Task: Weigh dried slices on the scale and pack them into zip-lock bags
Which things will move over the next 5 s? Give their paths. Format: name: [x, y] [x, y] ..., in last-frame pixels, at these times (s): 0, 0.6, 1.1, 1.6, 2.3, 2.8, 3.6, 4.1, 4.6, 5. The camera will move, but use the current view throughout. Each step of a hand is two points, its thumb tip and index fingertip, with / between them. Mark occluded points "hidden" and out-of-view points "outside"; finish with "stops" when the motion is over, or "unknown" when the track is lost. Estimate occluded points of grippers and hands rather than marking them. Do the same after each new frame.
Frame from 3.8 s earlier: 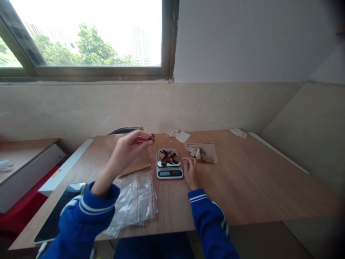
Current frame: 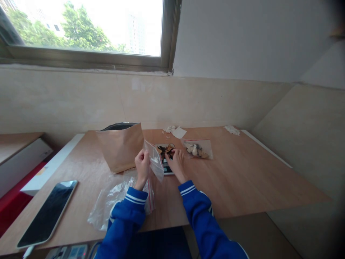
clear zip-lock bag: [154, 160] [153, 164] [156, 167] [158, 170] [159, 170] [159, 169] [159, 170] stops
handful of dried slices: [169, 155] [174, 157] [176, 152] [159, 158] [160, 164] hidden hidden hidden hidden hidden
handful of dried slices: [167, 150] [167, 150] [167, 150] [167, 150] [167, 150] [166, 150] [170, 150] [161, 155] [162, 162] [161, 163]
left hand: [147, 150]/[146, 160] [147, 156]/[145, 166] [150, 157]/[149, 168] [152, 158]/[152, 167] [152, 159]/[151, 168] [151, 160]/[149, 169] [151, 160]/[149, 169] [150, 161]/[149, 169] [151, 162]/[149, 171] [152, 162]/[149, 172]
right hand: [168, 154]/[171, 152] [172, 157]/[173, 157] [171, 152]/[173, 151] [160, 157]/[156, 155] [156, 164]/[156, 163] [170, 153]/[165, 144] [169, 152]/[167, 145] [155, 153]/[156, 157] [157, 160]/[160, 165] [157, 158]/[160, 165]

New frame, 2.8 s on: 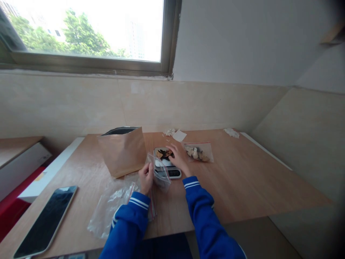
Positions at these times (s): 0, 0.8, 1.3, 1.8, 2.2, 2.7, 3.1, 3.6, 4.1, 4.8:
handful of dried slices: [167, 154] [171, 154] [162, 159] [163, 167] [163, 167] [164, 165] hidden hidden hidden hidden
few dried slices: hidden [161, 154] [161, 154] [161, 154] [161, 154] [161, 154] [161, 154] [161, 154] [169, 150] [153, 160]
right hand: [171, 156]/[166, 147] [170, 156]/[168, 149] [156, 157]/[157, 161] [158, 164]/[161, 169] [158, 162]/[162, 169] [158, 164]/[161, 164] [163, 156]/[161, 161] [159, 156]/[157, 151] [166, 148]/[165, 146] [150, 162]/[150, 161]

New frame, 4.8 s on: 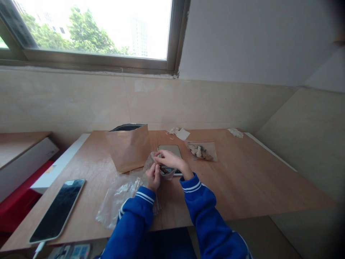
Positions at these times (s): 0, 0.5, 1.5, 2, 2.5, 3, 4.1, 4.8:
clear zip-lock bag: [164, 169] [164, 169] [167, 161] [174, 165] [173, 173] stops
left hand: [158, 166]/[161, 171] [158, 166]/[163, 168] [149, 163]/[156, 164] [164, 157]/[170, 156] [161, 161]/[163, 163] [159, 162]/[160, 163] [161, 165]/[161, 164] [162, 165]/[161, 165]
right hand: [155, 159]/[155, 158] [154, 160]/[152, 161] [180, 153]/[174, 155] [186, 156]/[179, 156] [187, 162]/[182, 165] [189, 163]/[185, 163] stops

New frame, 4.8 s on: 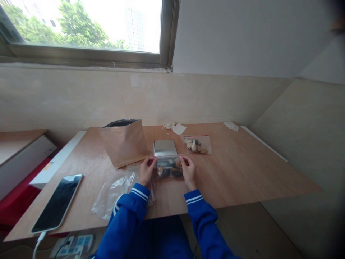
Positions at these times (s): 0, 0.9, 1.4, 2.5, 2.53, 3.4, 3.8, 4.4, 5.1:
left hand: [157, 159]/[156, 159] [159, 160]/[158, 160] [158, 160]/[158, 160] [160, 162]/[160, 162] stops
right hand: [182, 157]/[180, 157] [177, 159]/[176, 159] [177, 159]/[176, 159] [174, 161]/[174, 160] [174, 161]/[174, 160] [163, 161]/[163, 163] [164, 160]/[163, 163] [165, 161]/[165, 164] [173, 161]/[170, 166]

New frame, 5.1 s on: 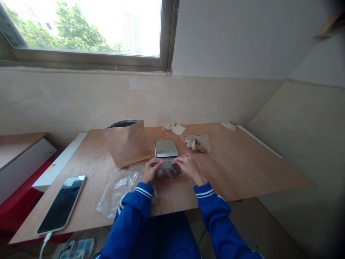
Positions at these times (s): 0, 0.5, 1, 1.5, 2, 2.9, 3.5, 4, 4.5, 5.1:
brown kraft paper pouch: [127, 144] [127, 144] [127, 144] [127, 144] [129, 144] [137, 159] [138, 158] [138, 156] stops
clear zip-lock bag: [169, 169] [167, 169] [195, 154] [197, 154] [200, 153] stops
handful of dried slices: hidden hidden hidden hidden hidden hidden hidden hidden [148, 165] [153, 157]
left hand: [163, 161]/[164, 162] [154, 156]/[161, 162] [154, 156]/[162, 165] [155, 154]/[160, 159] [117, 128]/[117, 131] [122, 171]/[121, 166] [133, 173]/[132, 170] [131, 169]/[129, 168] [137, 168]/[136, 165] [137, 164]/[136, 162]
right hand: [174, 160]/[172, 164] [178, 161]/[175, 164] [203, 141]/[201, 145] [196, 153]/[201, 148] [163, 158]/[159, 145] [139, 175]/[128, 171] unknown

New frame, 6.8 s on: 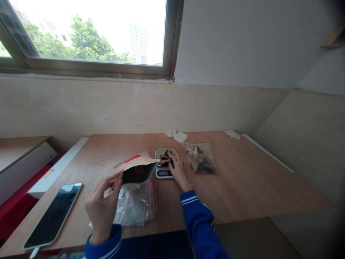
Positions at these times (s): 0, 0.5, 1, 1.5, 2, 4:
left hand: [123, 177]/[120, 174] [122, 179]/[119, 175] [122, 179]/[120, 175] [123, 179]/[121, 176] [123, 179]/[121, 175] [128, 182]/[127, 180]
right hand: [171, 163]/[168, 153] [172, 160]/[169, 154] [173, 152]/[169, 151] [173, 155]/[170, 149] [175, 154]/[171, 148] [145, 179]/[138, 180]

